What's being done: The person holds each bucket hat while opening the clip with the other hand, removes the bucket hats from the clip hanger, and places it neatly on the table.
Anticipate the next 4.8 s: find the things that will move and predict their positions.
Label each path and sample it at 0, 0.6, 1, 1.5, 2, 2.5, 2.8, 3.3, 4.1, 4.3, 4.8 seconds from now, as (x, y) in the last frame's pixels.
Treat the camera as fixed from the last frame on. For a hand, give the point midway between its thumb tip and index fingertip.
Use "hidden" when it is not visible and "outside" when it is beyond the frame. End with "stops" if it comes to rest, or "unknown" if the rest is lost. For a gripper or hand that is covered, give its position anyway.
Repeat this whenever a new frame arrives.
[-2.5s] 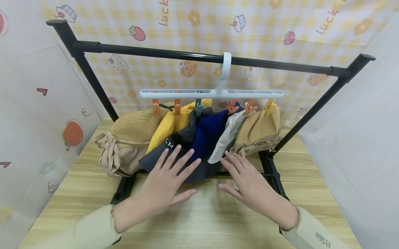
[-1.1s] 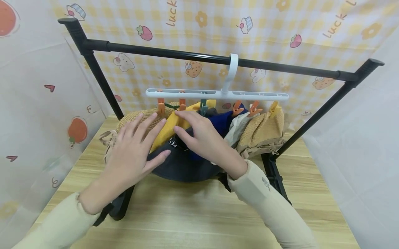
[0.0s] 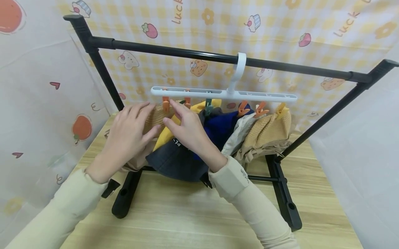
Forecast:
straw hat with beige brim and bow: (148, 138) (142, 145) (142, 146) (138, 151) (136, 156) (137, 162) (137, 160) (140, 159) (143, 159) (144, 160) (148, 161)
left hand: (153, 116) (152, 110) (152, 114) (149, 118) (149, 123) (150, 126) (150, 126) (152, 126) (155, 128) (157, 130) (161, 134)
right hand: (163, 109) (162, 108) (163, 111) (161, 112) (162, 110) (162, 112) (162, 112) (163, 112) (166, 113) (167, 113) (170, 115)

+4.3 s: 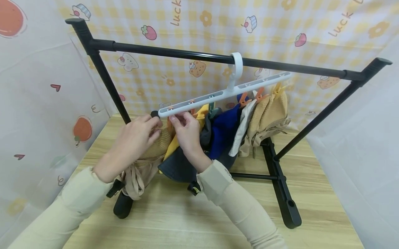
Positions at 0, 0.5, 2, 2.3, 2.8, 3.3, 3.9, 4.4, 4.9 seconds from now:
straw hat with beige brim and bow: (146, 158) (149, 160) (152, 168) (152, 168) (148, 161) (131, 153) (91, 164) (54, 175) (65, 161)
left hand: (157, 130) (162, 134) (160, 149) (158, 146) (150, 140) (125, 137) (70, 141) (22, 152) (45, 133)

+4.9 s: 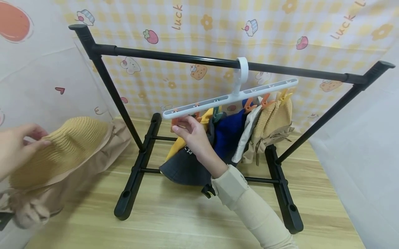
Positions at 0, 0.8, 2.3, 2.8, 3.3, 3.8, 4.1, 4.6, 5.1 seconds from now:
straw hat with beige brim and bow: (67, 163) (105, 147) hidden hidden (110, 154) (106, 152) stops
yellow bucket hat: (178, 145) (178, 145) (178, 145) (178, 145) (178, 145) (178, 145) (168, 152) (161, 148) (159, 151)
pale blue clip hanger: (233, 98) (232, 98) (232, 98) (232, 98) (233, 97) (231, 98) (228, 99) (221, 99) (220, 100)
left hand: (48, 136) (77, 131) unknown
right hand: (171, 122) (170, 122) (171, 123) (172, 123) (172, 124) (172, 123) (168, 122) (180, 120) (186, 110)

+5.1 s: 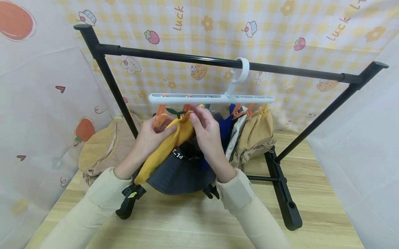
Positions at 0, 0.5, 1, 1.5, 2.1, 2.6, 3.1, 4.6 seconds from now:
yellow bucket hat: (163, 148) (164, 149) (164, 148) (165, 149) (166, 151) (166, 154) (163, 158) (84, 201)
left hand: (173, 123) (173, 119) (175, 118) (176, 119) (177, 123) (176, 128) (172, 133) (64, 183)

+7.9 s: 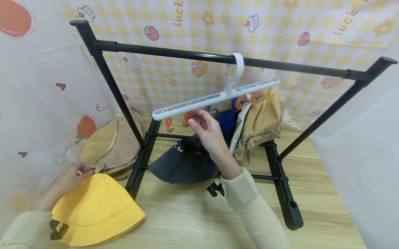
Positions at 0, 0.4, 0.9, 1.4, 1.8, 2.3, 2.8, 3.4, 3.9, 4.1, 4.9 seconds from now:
yellow bucket hat: hidden (102, 211) (102, 212) (80, 208) stops
dark gray bucket hat: (184, 161) (184, 161) (184, 161) (184, 161) (183, 163) (183, 159) (173, 151) (180, 158) (182, 158) stops
pale blue clip hanger: (223, 96) (223, 96) (222, 96) (221, 96) (217, 97) (212, 94) (210, 89) (212, 92) (212, 93) (212, 94) (215, 95)
right hand: (187, 115) (187, 115) (187, 115) (185, 113) (180, 110) (194, 108) (203, 104) (200, 97) (200, 100) (200, 101) (202, 104)

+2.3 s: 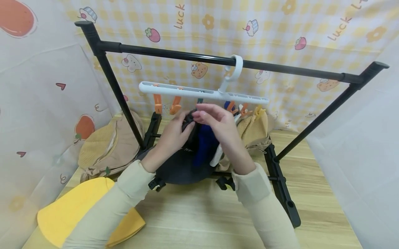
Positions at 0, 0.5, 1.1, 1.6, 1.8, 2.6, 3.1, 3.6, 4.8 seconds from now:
dark gray bucket hat: (184, 158) (174, 151) (181, 157) (183, 157) (184, 158) (185, 156) (185, 156) (184, 157) (170, 168)
left hand: (192, 117) (190, 104) (190, 112) (191, 115) (192, 115) (192, 112) (192, 112) (192, 122) (176, 141)
right hand: (196, 108) (204, 105) (201, 98) (201, 101) (201, 102) (203, 105) stops

